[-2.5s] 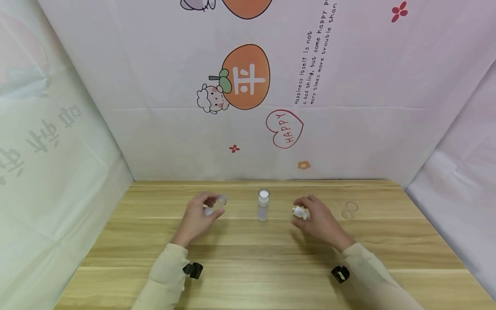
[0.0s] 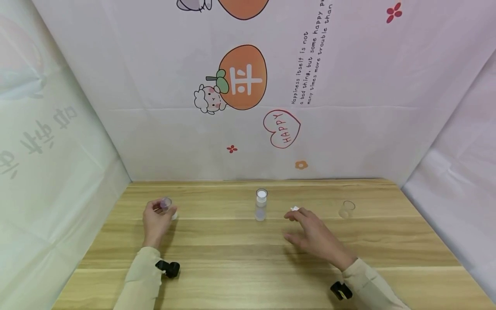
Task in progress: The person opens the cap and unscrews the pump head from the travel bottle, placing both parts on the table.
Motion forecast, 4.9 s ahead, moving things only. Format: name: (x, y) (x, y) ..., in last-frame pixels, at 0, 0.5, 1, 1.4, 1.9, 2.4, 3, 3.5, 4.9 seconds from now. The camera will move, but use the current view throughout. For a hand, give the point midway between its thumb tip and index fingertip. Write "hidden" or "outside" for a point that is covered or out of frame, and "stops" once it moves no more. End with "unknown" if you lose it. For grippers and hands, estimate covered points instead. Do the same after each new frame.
left hand: (173, 205) (172, 204) (175, 197) (186, 194) (186, 194) (183, 193) (208, 193) (233, 199) (267, 207)

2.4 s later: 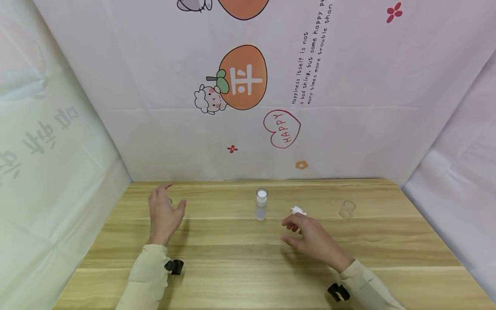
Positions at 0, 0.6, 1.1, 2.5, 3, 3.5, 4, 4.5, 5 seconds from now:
clear plastic cap: (262, 194) (262, 194) (262, 194) (261, 194) (261, 194) (263, 194) (266, 196) (270, 202) (274, 210)
white pump head: (262, 199) (262, 199) (262, 199) (261, 199) (261, 199) (263, 198) (263, 200) (266, 204) (270, 211)
left hand: (184, 192) (209, 193) (233, 199) (268, 207) (268, 206) (267, 206) (264, 207) (265, 211) (266, 215)
right hand: (287, 233) (287, 231) (287, 226) (287, 224) (287, 225) (287, 222) (286, 220) (285, 219) (281, 217)

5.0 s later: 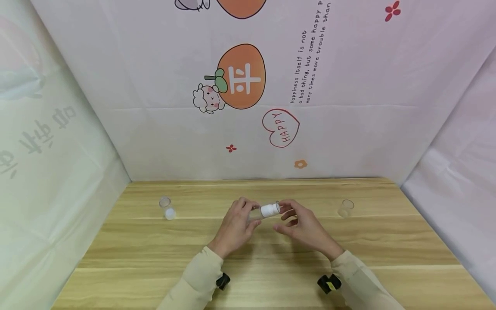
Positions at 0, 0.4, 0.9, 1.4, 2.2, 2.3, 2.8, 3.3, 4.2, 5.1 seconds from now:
clear plastic cap: (273, 209) (275, 216) (277, 218) (277, 217) (276, 216) (276, 216) (277, 216) (277, 215) (284, 212) (317, 203)
left hand: (265, 215) (266, 219) (268, 221) (268, 222) (266, 219) (266, 219) (267, 220) (268, 221) (261, 223) (260, 224)
right hand: (280, 216) (277, 216) (276, 220) (277, 219) (276, 218) (276, 217) (277, 218) (278, 217) (291, 212) (314, 201)

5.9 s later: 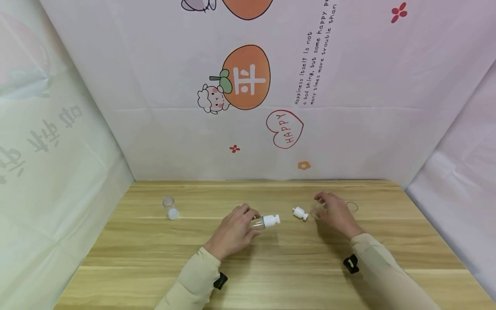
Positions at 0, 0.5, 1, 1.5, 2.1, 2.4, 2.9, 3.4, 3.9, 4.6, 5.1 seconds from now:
right hand: (320, 205) (320, 209) (319, 209) (320, 207) (319, 204) (313, 207) (300, 213) (286, 220) (280, 221) stops

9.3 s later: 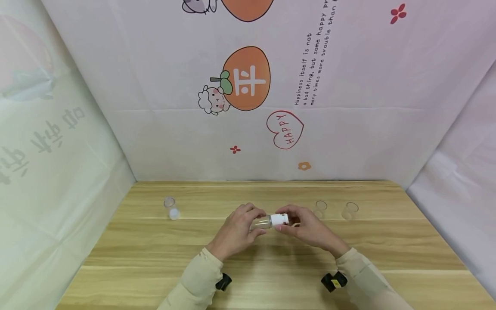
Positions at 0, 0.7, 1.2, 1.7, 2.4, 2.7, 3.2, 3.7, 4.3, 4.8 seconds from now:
clear travel bottle body: (262, 223) (262, 224) (263, 224) (260, 224) (257, 224) (257, 223) (257, 223) (256, 226) (258, 232) (258, 231)
white pump head: (279, 220) (280, 221) (281, 221) (284, 220) (293, 225) (294, 226) (288, 222) (280, 215) (274, 211) (273, 210)
left hand: (271, 224) (271, 226) (271, 226) (268, 225) (266, 225) (266, 225) (265, 225) (264, 227) (265, 233) (265, 233)
right hand: (280, 222) (278, 222) (279, 222) (283, 222) (291, 225) (294, 227) (288, 224) (280, 216) (274, 211) (274, 211)

